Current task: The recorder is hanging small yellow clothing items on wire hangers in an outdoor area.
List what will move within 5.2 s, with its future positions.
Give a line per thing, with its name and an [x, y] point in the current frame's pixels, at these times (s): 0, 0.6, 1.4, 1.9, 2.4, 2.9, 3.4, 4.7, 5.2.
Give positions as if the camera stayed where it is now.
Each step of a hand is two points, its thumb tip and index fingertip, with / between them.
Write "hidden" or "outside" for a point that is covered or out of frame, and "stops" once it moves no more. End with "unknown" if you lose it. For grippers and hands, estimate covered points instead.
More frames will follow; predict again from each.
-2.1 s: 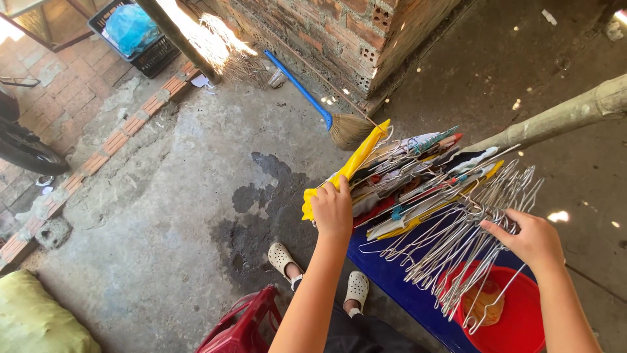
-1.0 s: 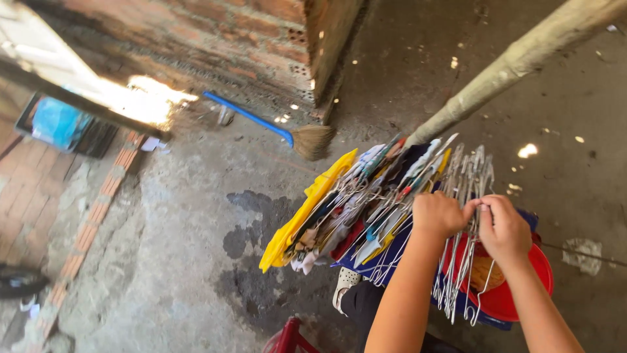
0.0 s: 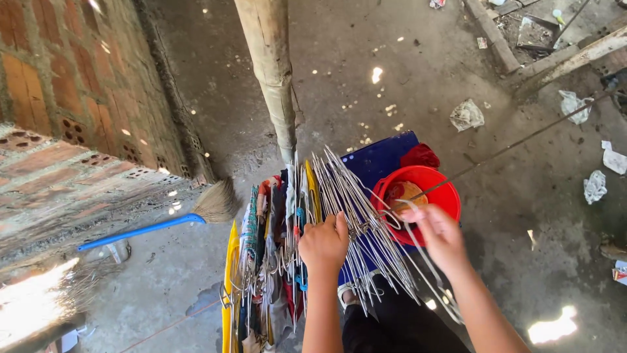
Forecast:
white wire hanger with notched shoulders: [416, 245] [513, 227] [578, 245] [459, 230] [467, 218] [447, 229] [423, 234] [357, 240] [369, 236]
left hand: [340, 214]/[332, 229] [345, 215]/[338, 232] [339, 214]/[332, 227] [336, 216]/[330, 228] [339, 215]/[332, 230] [340, 218]/[329, 213] [476, 336]/[461, 272] [333, 213]/[330, 215] [335, 218]/[331, 231]
right hand: [415, 217]/[405, 216] [546, 239]/[533, 239] [622, 278]/[621, 272] [549, 225]/[545, 226] [549, 227]/[548, 228] [548, 248]/[540, 246] [503, 270]/[497, 272] [430, 204]/[443, 176] [414, 236]/[414, 227]

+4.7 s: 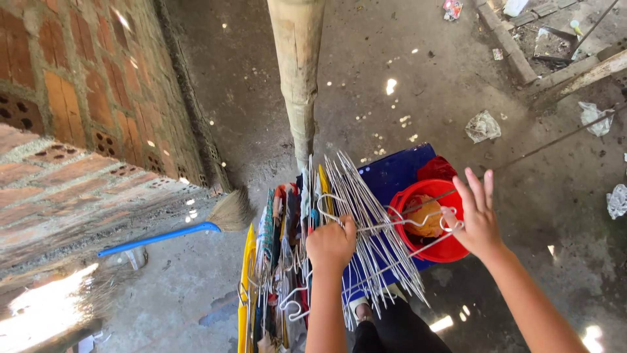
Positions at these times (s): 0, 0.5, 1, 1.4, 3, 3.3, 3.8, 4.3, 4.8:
white wire hanger with notched shoulders: [370, 245] [382, 243] [385, 246] [388, 249] [485, 289] [407, 277] [415, 315] [347, 296] [418, 258]
small yellow top with red print: [424, 216] [424, 216] [436, 218] [434, 224] [510, 314] outside [449, 332] [439, 282] [482, 238]
left hand: [346, 219]/[344, 221] [349, 224]/[345, 236] [347, 229]/[344, 235] [351, 229]/[347, 241] [486, 318]/[479, 302] outside/[443, 344] [427, 352]/[413, 303] [379, 336]/[365, 296] [496, 298]/[450, 245]
right hand: [444, 210]/[457, 182] [429, 243]/[428, 234] [412, 244]/[410, 239] [441, 232]/[437, 227] [608, 263]/[578, 258] [457, 267]/[437, 264] [490, 267]/[421, 265] [466, 263]/[450, 219] [569, 209]/[537, 194]

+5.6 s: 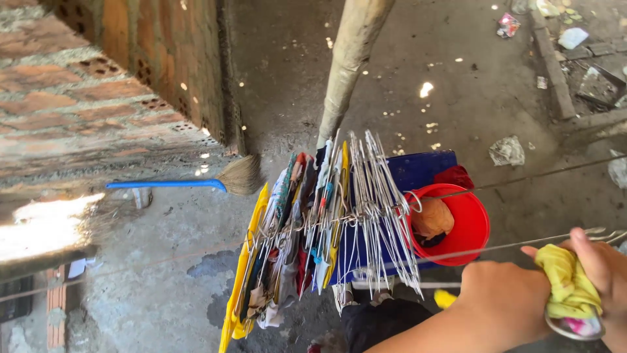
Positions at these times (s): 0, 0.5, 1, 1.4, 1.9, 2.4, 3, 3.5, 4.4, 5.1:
white wire hanger with notched shoulders: [509, 260] [529, 268] [527, 230] [559, 199] [529, 181] [434, 188] [327, 249] [391, 236] [461, 230] [411, 242]
small yellow top with red print: [566, 284] [568, 273] [520, 256] [535, 218] [542, 221] [484, 220] [398, 261] [481, 248] [535, 247] [465, 228]
left hand: [558, 323]/[536, 297] [575, 316]/[560, 280] [582, 275]/[587, 251] [586, 251]/[586, 250] [572, 231]/[586, 218] [470, 233]/[461, 193] [397, 270]/[351, 230] [458, 275]/[427, 251] [535, 268]/[510, 238] [457, 242]/[444, 220]

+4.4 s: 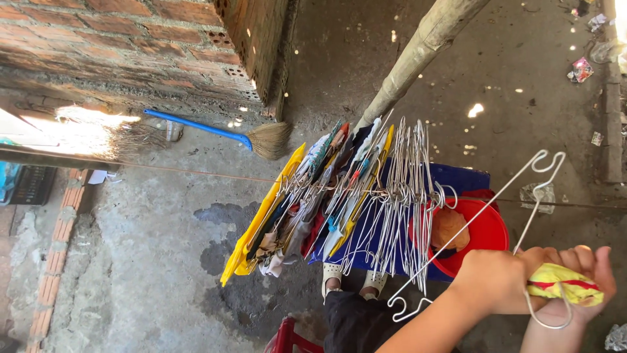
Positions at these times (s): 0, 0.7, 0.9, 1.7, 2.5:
white wire hanger with notched shoulders: [490, 245] [445, 234] [426, 225] [401, 219] [479, 241]
small yellow top with red print: [560, 284] [496, 243] [477, 245] [485, 262] [469, 244]
left hand: [557, 301]/[540, 266] [496, 245]/[486, 223] [471, 224]/[459, 204] [476, 249]/[458, 222] [524, 284]/[516, 259]
right hand: [599, 261]/[584, 288] [571, 257]/[535, 252] [550, 267]/[530, 252] [586, 307]/[582, 285] [563, 308]/[562, 295]

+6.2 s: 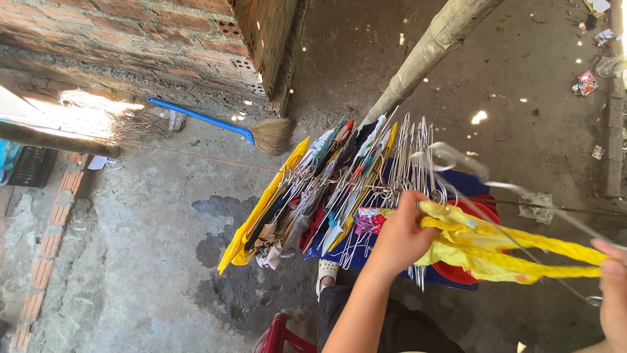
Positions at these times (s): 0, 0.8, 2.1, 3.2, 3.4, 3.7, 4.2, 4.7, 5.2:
white wire hanger with notched shoulders: [524, 221] [543, 247] [506, 264] [417, 182] [396, 197] [310, 220] outside outside outside
small yellow top with red print: [475, 245] [469, 241] [476, 216] [459, 210] [428, 212] [365, 218] [157, 288] [89, 312] [122, 299]
left hand: [434, 229]/[422, 203] [429, 237]/[404, 199] [512, 287]/[532, 261] [361, 229]/[348, 220] [332, 251]/[321, 237] [269, 279]/[259, 264] outside outside [72, 314]/[71, 296]
right hand: [612, 276]/[602, 264] [603, 261]/[591, 259] [454, 289]/[472, 250] [537, 247]/[542, 238] [496, 236]/[503, 222] [455, 225]/[460, 213] [397, 175]/[398, 159] [389, 181]/[391, 165] [387, 187]/[389, 171]

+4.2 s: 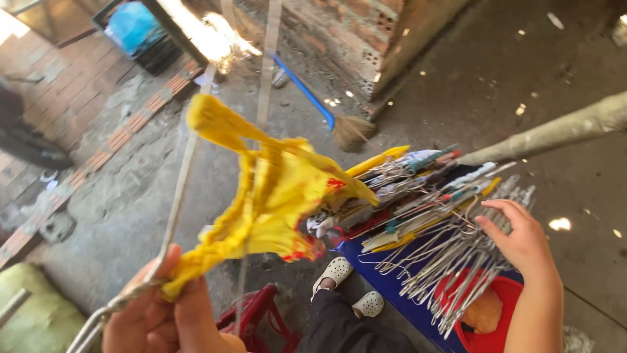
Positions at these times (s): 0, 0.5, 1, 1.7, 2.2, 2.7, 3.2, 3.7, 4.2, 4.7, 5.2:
white wire hanger with notched shoulders: [201, 226] [154, 222] [169, 246] [335, 194] [353, 180] stops
small yellow top with red print: [269, 201] [209, 193] [221, 197] [336, 186] [350, 177] stops
plain wire hanger: hidden hidden hidden hidden [491, 257] [478, 277] [505, 318] [482, 300] outside [580, 349] [507, 303]
left hand: [192, 273]/[172, 258] [126, 212]/[106, 195] [187, 188]/[193, 173] [348, 193]/[346, 174] [411, 204]/[414, 190] [493, 270]/[496, 240] [471, 266]/[484, 242] [469, 264]/[487, 239] [481, 274]/[492, 242] outside/[573, 328] [499, 274]/[497, 269]
right hand: [479, 218]/[486, 204] [459, 220]/[466, 207] [456, 224]/[463, 211] [448, 231]/[454, 219] [441, 260]/[455, 244] [475, 289]/[501, 277] [492, 308]/[495, 299] [498, 322]/[490, 313] outside outside/[561, 337] outside/[452, 336]

